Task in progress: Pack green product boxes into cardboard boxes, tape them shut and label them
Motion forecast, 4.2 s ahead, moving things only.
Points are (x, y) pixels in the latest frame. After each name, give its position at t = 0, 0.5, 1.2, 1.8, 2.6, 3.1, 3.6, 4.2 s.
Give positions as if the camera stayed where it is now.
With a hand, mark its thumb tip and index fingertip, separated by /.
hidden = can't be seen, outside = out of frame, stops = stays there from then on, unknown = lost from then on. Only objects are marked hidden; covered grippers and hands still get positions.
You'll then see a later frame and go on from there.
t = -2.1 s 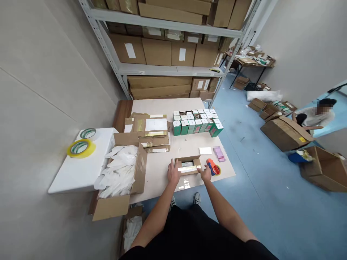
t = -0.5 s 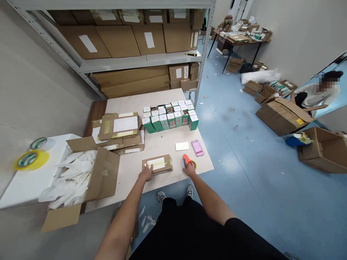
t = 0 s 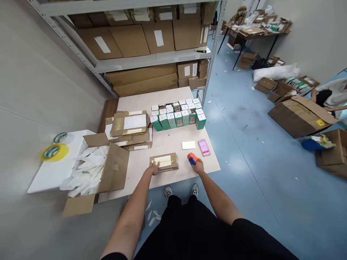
orange and blue tape dispenser: (192, 159) (168, 156) (165, 163) (165, 162) (163, 163) (160, 163) (160, 163) (165, 162)
left hand: (163, 172)/(160, 161) (160, 176)/(160, 164) (162, 153)/(163, 148) (158, 155)/(159, 156) (144, 163)/(146, 164) (148, 166)/(149, 167) unknown
right hand: (192, 165)/(193, 162) (167, 161)/(168, 158) (163, 167)/(165, 163) (167, 163)/(172, 164) (165, 163)/(171, 163) (160, 163)/(168, 162) (160, 164)/(168, 161) (164, 163)/(171, 160)

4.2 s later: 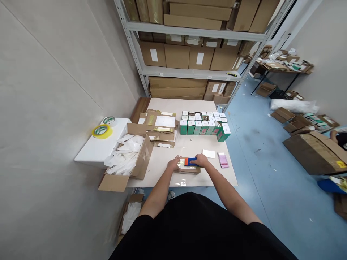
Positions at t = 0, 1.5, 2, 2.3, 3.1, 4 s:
small cardboard box: (188, 167) (189, 164) (187, 165) (187, 164) (170, 163) (184, 160)
orange and blue tape dispenser: (191, 162) (204, 160) (202, 163) (201, 161) (174, 153) (195, 156)
left hand: (179, 172)/(181, 157) (180, 172)/(181, 157) (181, 170)/(175, 159) (180, 169)/(178, 161) (167, 157)/(164, 154) (180, 153)/(176, 149)
right hand: (189, 163)/(196, 161) (203, 161)/(204, 166) (202, 164)/(204, 168) (201, 162)/(203, 166) (175, 153)/(175, 155) (195, 162)/(196, 160)

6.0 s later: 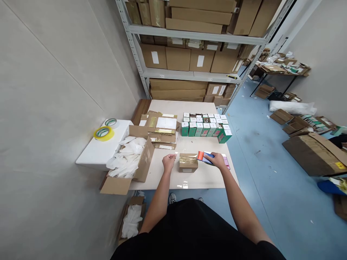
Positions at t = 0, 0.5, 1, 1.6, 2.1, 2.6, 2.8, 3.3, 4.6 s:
small cardboard box: (188, 162) (188, 162) (188, 162) (190, 162) (187, 161) (173, 163) (169, 163) (189, 166) (189, 164)
orange and blue tape dispenser: (206, 157) (204, 159) (203, 160) (204, 161) (212, 162) (183, 160) (175, 160) (194, 164) (208, 165)
left hand: (175, 154)/(176, 157) (177, 159)/(178, 162) (175, 163)/(173, 160) (189, 158)/(189, 152) (184, 157)/(184, 151) (162, 159)/(162, 157) (162, 159)/(161, 159) (183, 161)/(181, 161) (179, 161)/(179, 162)
right hand: (205, 155)/(209, 159) (202, 157)/(208, 160) (202, 159)/(208, 162) (202, 159)/(207, 162) (210, 161)/(216, 164) (181, 159)/(188, 161) (174, 161)/(181, 161) (193, 164)/(199, 163) (207, 163)/(214, 165)

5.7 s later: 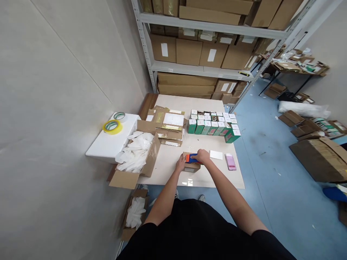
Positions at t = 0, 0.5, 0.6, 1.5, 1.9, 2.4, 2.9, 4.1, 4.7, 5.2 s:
small cardboard box: (190, 164) (196, 162) (196, 162) (182, 161) (186, 163) (192, 166) stops
orange and blue tape dispenser: (192, 158) (219, 163) (218, 164) (187, 157) (186, 159) (192, 162) (214, 164) (218, 167) stops
left hand: (184, 155)/(183, 153) (189, 156)/(188, 154) (189, 156)/(188, 154) (172, 151)/(171, 150) (178, 156)/(179, 156) (184, 159)/(185, 158) stops
right hand: (190, 157)/(197, 155) (218, 162)/(224, 164) (218, 163)/(224, 164) (186, 156)/(192, 158) (184, 158)/(191, 158) (192, 163)/(197, 161) (213, 163)/(220, 163) (217, 167)/(223, 166) stops

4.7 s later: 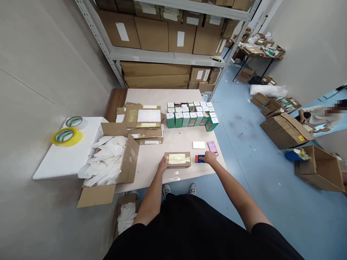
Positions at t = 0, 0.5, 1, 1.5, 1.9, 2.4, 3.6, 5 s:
small cardboard box: (178, 160) (178, 160) (178, 159) (178, 159) (178, 159) (178, 156) (180, 149) (180, 149)
left hand: (166, 157)/(167, 157) (166, 157)/(167, 157) (166, 157)/(167, 156) (166, 157)/(167, 157) (166, 157)/(166, 157) (168, 155)/(165, 151) (197, 145)/(195, 142) (195, 140)/(195, 138)
right hand: (200, 158)/(205, 157) (200, 158)/(205, 157) (198, 159)/(202, 157) (196, 159)/(199, 160) (200, 160)/(200, 157) (193, 152)/(190, 154) (204, 148)/(202, 146) (204, 141)/(203, 141)

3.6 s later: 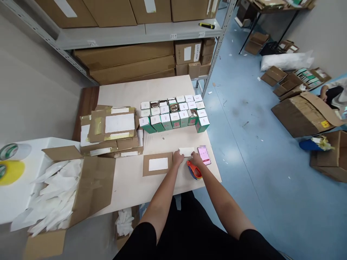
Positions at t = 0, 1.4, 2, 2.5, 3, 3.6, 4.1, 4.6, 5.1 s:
white label sheet: (187, 152) (183, 156) (178, 157) (187, 156) (171, 148) (167, 150) stops
left hand: (184, 155)/(182, 151) (176, 155)/(176, 151) (169, 155)/(172, 154) (143, 151)/(143, 150) (179, 167)/(181, 163) (162, 160)/(156, 159) stops
right hand: (192, 159)/(191, 155) (189, 154)/(188, 154) (187, 156)/(184, 151) (184, 152)/(184, 152) (174, 156)/(174, 156) (181, 161)/(180, 160) stops

